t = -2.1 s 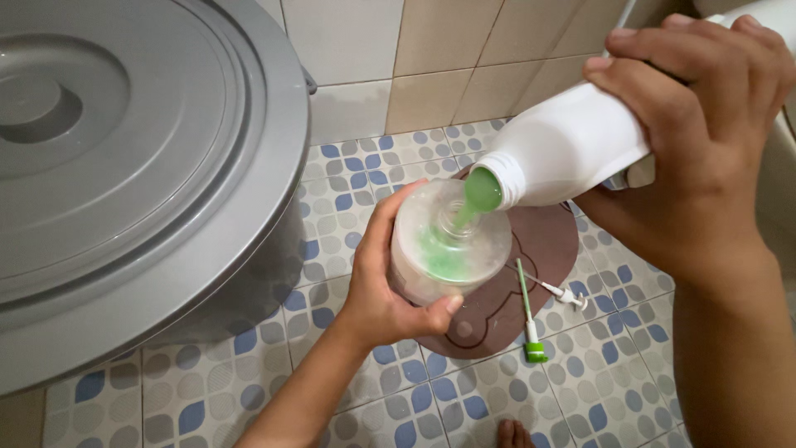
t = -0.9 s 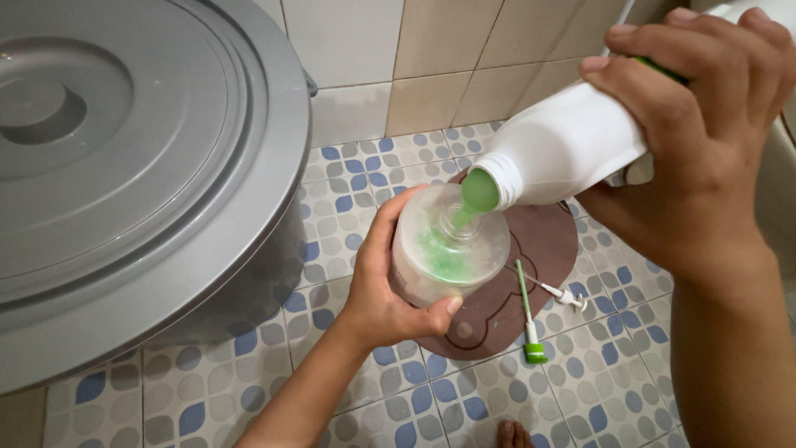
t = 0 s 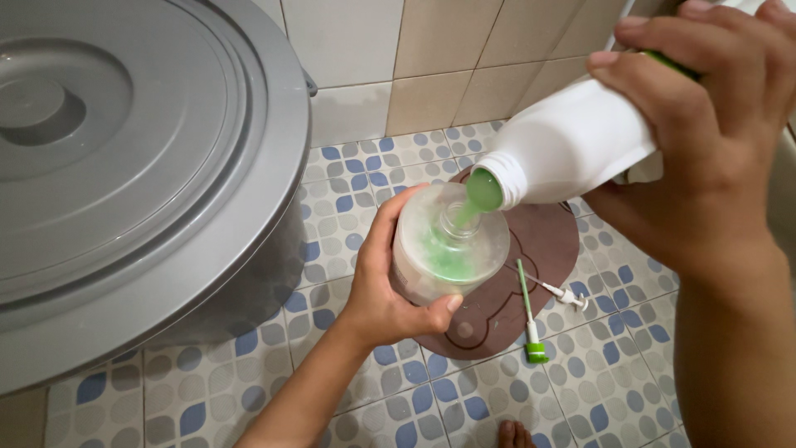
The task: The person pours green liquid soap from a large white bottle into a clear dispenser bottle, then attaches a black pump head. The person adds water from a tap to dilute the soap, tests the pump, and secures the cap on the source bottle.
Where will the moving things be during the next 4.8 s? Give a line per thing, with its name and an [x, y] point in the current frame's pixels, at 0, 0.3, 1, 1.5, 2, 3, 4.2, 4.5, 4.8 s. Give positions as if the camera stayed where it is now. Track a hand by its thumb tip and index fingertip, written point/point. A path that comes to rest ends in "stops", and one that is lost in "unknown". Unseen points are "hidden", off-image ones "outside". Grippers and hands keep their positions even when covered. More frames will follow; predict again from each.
large white soap bottle: [637, 107] [638, 106] [640, 111] [641, 116] [645, 115] [647, 115] [653, 106] [660, 102] [659, 101]

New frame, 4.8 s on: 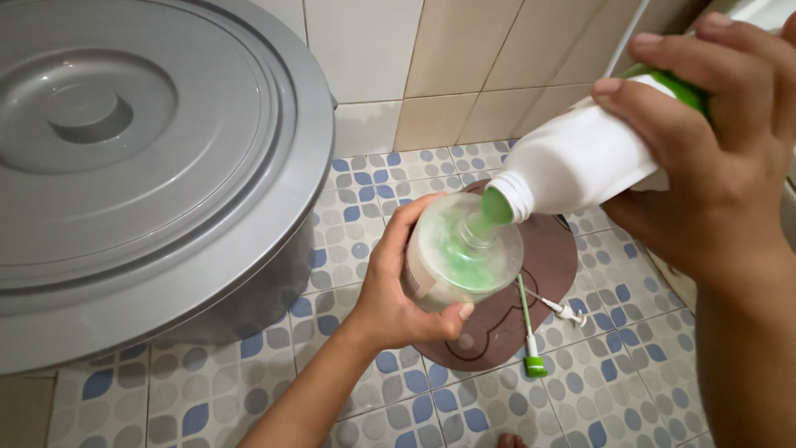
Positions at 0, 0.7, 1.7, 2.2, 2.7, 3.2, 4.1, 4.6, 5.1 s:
right hand: [599, 159]/[614, 102] [604, 161]/[620, 106] [608, 156]/[612, 100] [604, 162]/[610, 106] [601, 163]/[612, 104] [595, 157]/[604, 99] [592, 157]/[597, 96] stops

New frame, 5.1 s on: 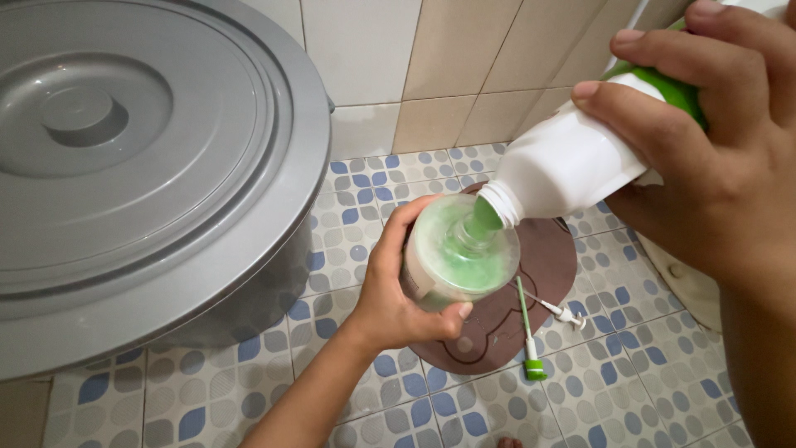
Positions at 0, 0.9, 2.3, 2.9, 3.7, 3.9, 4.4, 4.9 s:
large white soap bottle: [642, 115] [643, 116] [634, 113] [630, 113] [627, 115] [628, 116] [628, 116] [621, 121]
right hand: [596, 152]/[592, 100] [595, 155]/[595, 104] [608, 154]/[597, 109] [589, 154]/[582, 113] [594, 155]/[589, 111] [594, 157]/[588, 111] [594, 158]/[590, 112] [584, 156]/[579, 109]

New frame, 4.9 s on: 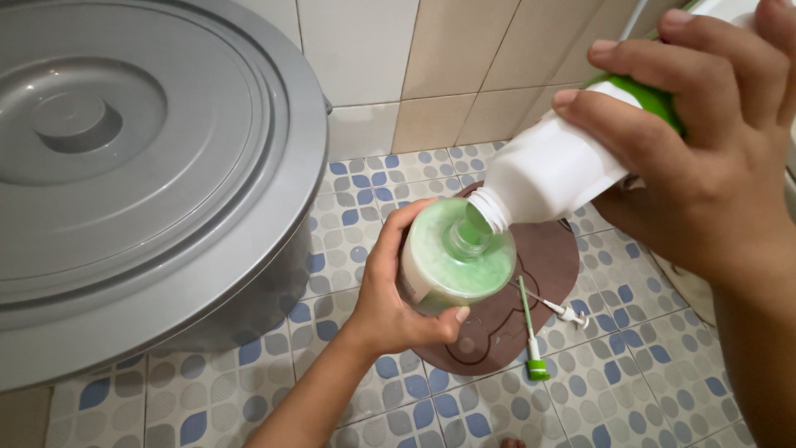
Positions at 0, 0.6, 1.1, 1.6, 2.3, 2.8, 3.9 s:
large white soap bottle: [621, 122] [608, 133] [592, 156] [578, 166] [574, 169] [575, 167] [609, 183]
right hand: [584, 157]/[578, 111] [567, 166]/[569, 115] [540, 195]/[563, 115] [537, 216]/[566, 120] [555, 220]/[579, 118] [560, 224]/[587, 109] [581, 262]/[609, 131]

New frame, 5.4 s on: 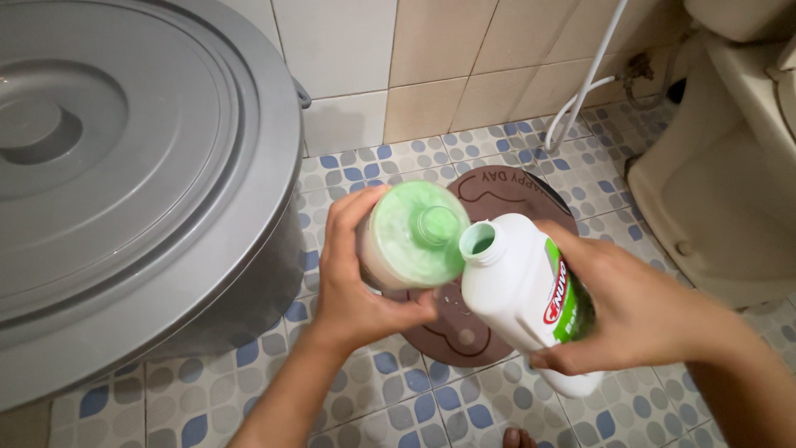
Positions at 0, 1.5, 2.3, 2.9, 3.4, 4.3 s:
clear round dispenser bottle: [413, 236] [434, 204] [439, 188] [442, 187] [447, 184] [429, 158]
large white soap bottle: [530, 302] [530, 289] [514, 275] [511, 273] [513, 270] [489, 264]
left hand: [428, 285]/[380, 191] [443, 264]/[444, 150] [441, 238]/[455, 139] [451, 240]/[455, 133] [438, 185]/[461, 122] [429, 147]/[482, 121]
right hand: [543, 363]/[507, 242] [539, 350]/[507, 229] [515, 331]/[502, 213] [513, 328]/[500, 215] [514, 328]/[503, 212] [480, 311]/[494, 196]

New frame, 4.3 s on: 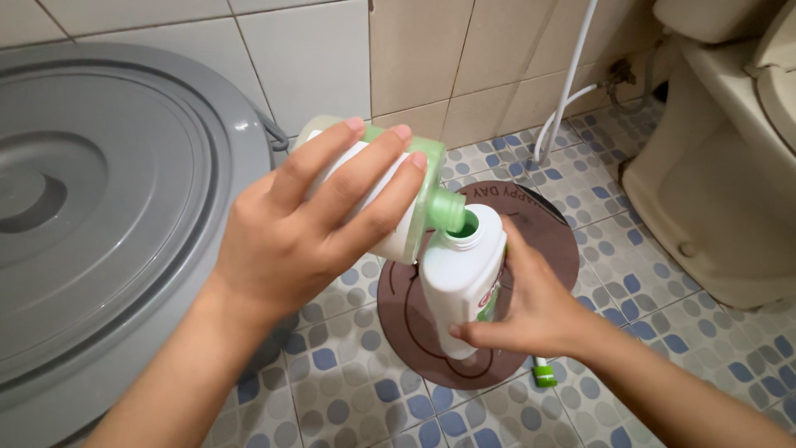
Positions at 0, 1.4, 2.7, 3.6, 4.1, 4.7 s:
clear round dispenser bottle: [376, 193] [374, 201] [375, 255] [387, 274] [376, 283] [368, 301]
large white soap bottle: [463, 283] [461, 287] [464, 309] [504, 233] [452, 232] [433, 248]
left hand: [379, 181]/[418, 156] [381, 183]/[413, 167] [386, 270]/[360, 222] [424, 292]/[363, 241] [409, 303]/[343, 256] [404, 322]/[333, 270]
right hand: [457, 331]/[463, 215] [455, 334]/[459, 223] [466, 356]/[449, 258] [492, 283]/[503, 181] [435, 269]/[462, 197] [417, 285]/[436, 219]

